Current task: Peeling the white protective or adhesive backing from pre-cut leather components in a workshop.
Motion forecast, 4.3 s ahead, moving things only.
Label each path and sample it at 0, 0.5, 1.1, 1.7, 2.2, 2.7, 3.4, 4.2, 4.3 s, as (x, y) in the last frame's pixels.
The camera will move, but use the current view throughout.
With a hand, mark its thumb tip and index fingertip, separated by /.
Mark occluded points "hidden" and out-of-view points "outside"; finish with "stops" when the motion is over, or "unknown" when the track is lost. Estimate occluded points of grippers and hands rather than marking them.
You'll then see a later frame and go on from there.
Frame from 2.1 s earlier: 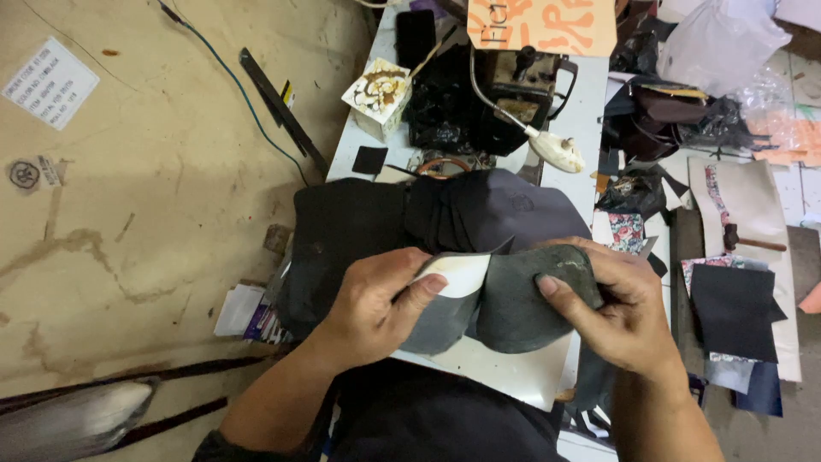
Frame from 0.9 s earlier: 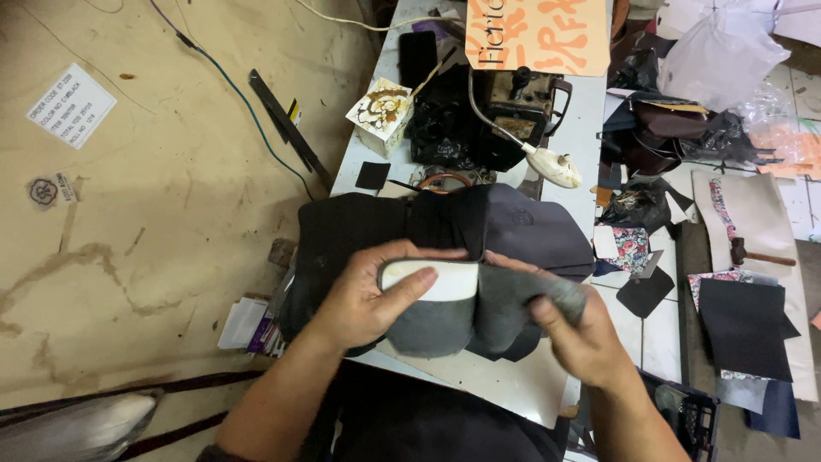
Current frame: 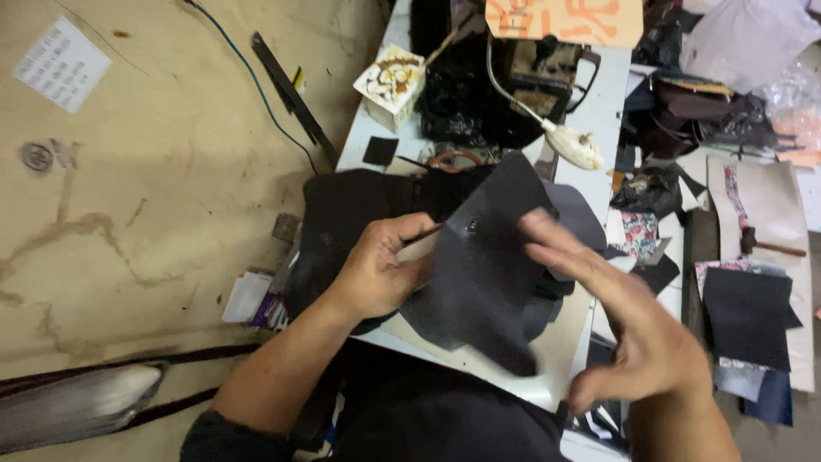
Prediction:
black leather flap with metal snap: (485, 263) (475, 278) (518, 259) (653, 148) (729, 154) (368, 235) (356, 239) stops
grey backing piece with white strip: (426, 308) (418, 257) (491, 337) (505, 307) (371, 302) (189, 341) (619, 423) hidden hidden
left hand: (447, 253)/(439, 261) (447, 258)/(445, 257) (515, 311)/(502, 308) (507, 308)/(481, 303) (344, 301)/(343, 314) (153, 354)/(147, 332) (481, 395)/(474, 390) (466, 352)/(465, 356) (479, 351)/(478, 355)
right hand: (575, 409)/(533, 251) (504, 310)/(486, 251) (546, 255)/(540, 225) (655, 184)/(678, 162) (679, 155)/(702, 114) (440, 264)/(373, 239) (705, 432)/(703, 409) (576, 319)/(576, 296) (592, 307)/(589, 296)

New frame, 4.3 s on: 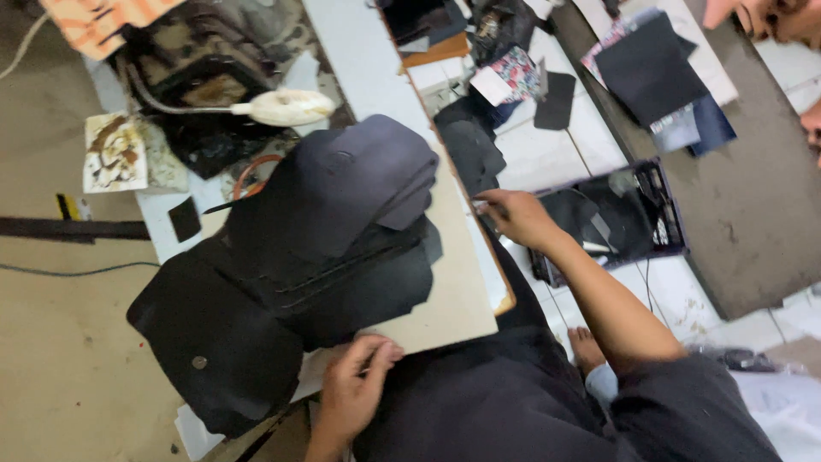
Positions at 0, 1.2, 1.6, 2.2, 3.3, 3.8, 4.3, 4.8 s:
black leather flap with metal snap: hidden hidden hidden (339, 119) (218, 122) (219, 94) (148, 142) (178, 291)
left hand: (390, 350)/(395, 350) (412, 338)/(413, 342) (382, 371)/(382, 362) (205, 352)/(143, 344) (172, 182)/(131, 142) (237, 274)/(124, 155) (143, 273)/(66, 201) outside
right hand: (482, 208)/(475, 199) (348, 237)/(332, 205) (342, 217)/(313, 209) (403, 73)/(395, 73) (271, 53)/outside (265, 19)/outside (198, 76)/outside (268, 289)/(229, 282)

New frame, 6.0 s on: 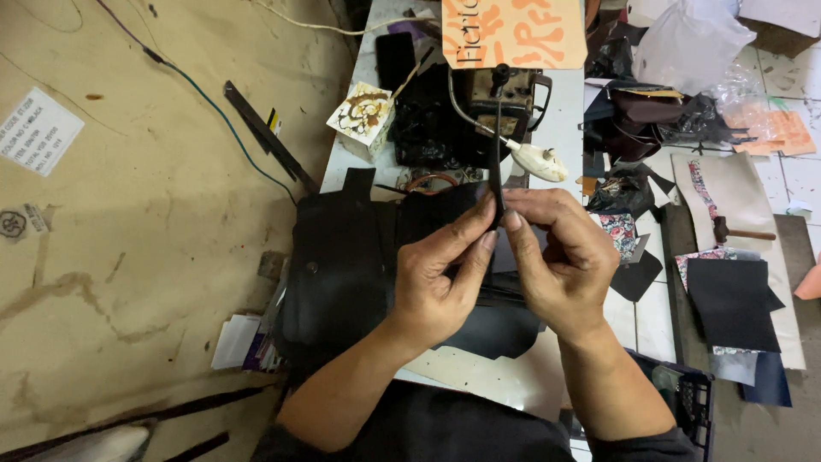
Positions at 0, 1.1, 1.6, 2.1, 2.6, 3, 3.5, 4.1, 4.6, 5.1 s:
black leather flap with metal snap: (498, 193) (473, 242) (474, 241) (474, 242) (476, 243) (478, 243) (482, 244) (488, 239) (492, 245) (492, 245)
left hand: (494, 235)/(496, 200) (457, 244)/(459, 238) (456, 240)/(459, 233) (456, 247)/(460, 240) (456, 254)/(459, 247) (455, 256)/(458, 248) (457, 257)/(461, 251) (448, 261)/(454, 228) (452, 262)/(455, 248) (456, 265)/(457, 255)
right hand: (510, 211)/(506, 201) (463, 241)/(462, 234) (463, 236)/(461, 234) (463, 239)/(461, 238) (461, 240)/(458, 240) (463, 241)/(459, 241) (467, 245)/(463, 244) (459, 250)/(458, 246) (462, 258)/(461, 251) (463, 259)/(460, 251)

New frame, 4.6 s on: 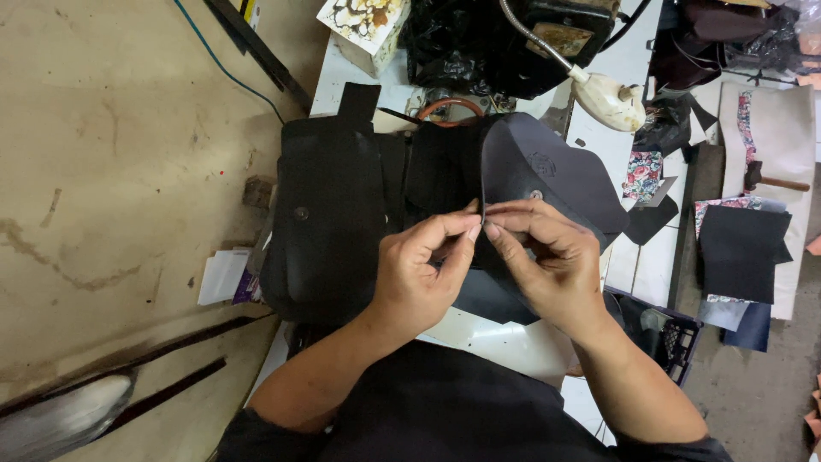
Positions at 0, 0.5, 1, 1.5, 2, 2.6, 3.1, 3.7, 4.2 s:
black leather flap with metal snap: (529, 216) (529, 218) (531, 215) (536, 223) (532, 223) (524, 226) (511, 225) (509, 224) (506, 216)
left hand: (474, 233)/(480, 216) (479, 237)/(482, 224) (477, 234)/(475, 220) (476, 229)/(481, 221) (476, 229)/(482, 220) (467, 236)/(473, 230) (467, 236)/(470, 236) (466, 227)/(463, 226) (463, 229)/(463, 229)
right hand: (487, 228)/(487, 219) (490, 232)/(487, 221) (492, 224)/(485, 222) (492, 230)/(487, 226) (492, 224)/(485, 220) (480, 233)/(478, 227) (484, 230)/(475, 228) (477, 225)/(470, 222) (474, 223)/(467, 219)

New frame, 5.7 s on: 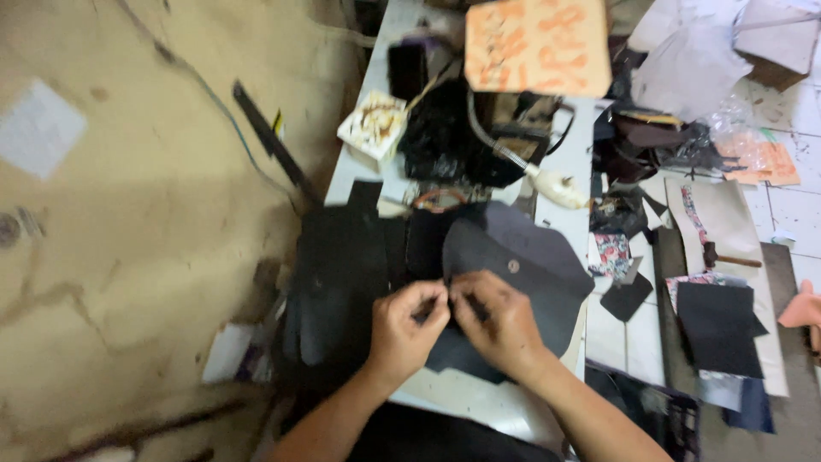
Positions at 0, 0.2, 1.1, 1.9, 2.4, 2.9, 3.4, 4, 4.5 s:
black leather flap with metal snap: (508, 285) (513, 291) (514, 298) (519, 283) (505, 271) (499, 268) (503, 273) (506, 271) (512, 273)
left hand: (444, 300)/(446, 293) (441, 303)/(442, 295) (436, 311)/(436, 294) (449, 289)/(449, 276) (457, 277)/(455, 268) (459, 278)/(458, 269) (460, 281)/(459, 274) (458, 286)/(457, 278) (457, 286)/(459, 282)
right hand: (456, 297)/(450, 294) (452, 298)/(453, 299) (455, 311)/(454, 306) (466, 282)/(465, 281) (470, 275)/(466, 273) (469, 274)/(466, 271) (469, 276)/(467, 277) (465, 280)/(464, 279) (469, 283)/(464, 279)

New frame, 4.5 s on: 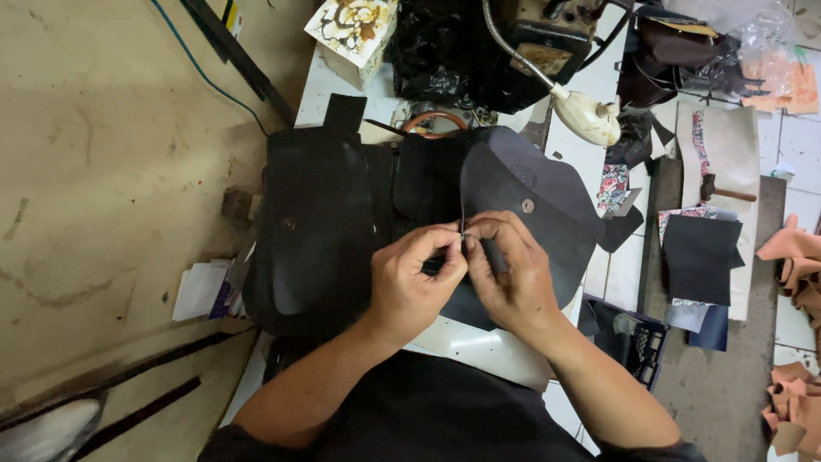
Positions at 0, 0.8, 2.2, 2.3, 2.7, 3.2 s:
left hand: (458, 241)/(461, 237) (444, 250)/(450, 245) (442, 262)/(447, 260) (440, 263)/(445, 261) (442, 261)/(445, 268) (444, 267)/(446, 274)
right hand: (473, 238)/(467, 234) (455, 249)/(464, 243) (448, 265)/(457, 270) (449, 263)/(459, 270) (442, 265)/(456, 265) (443, 272)/(456, 273)

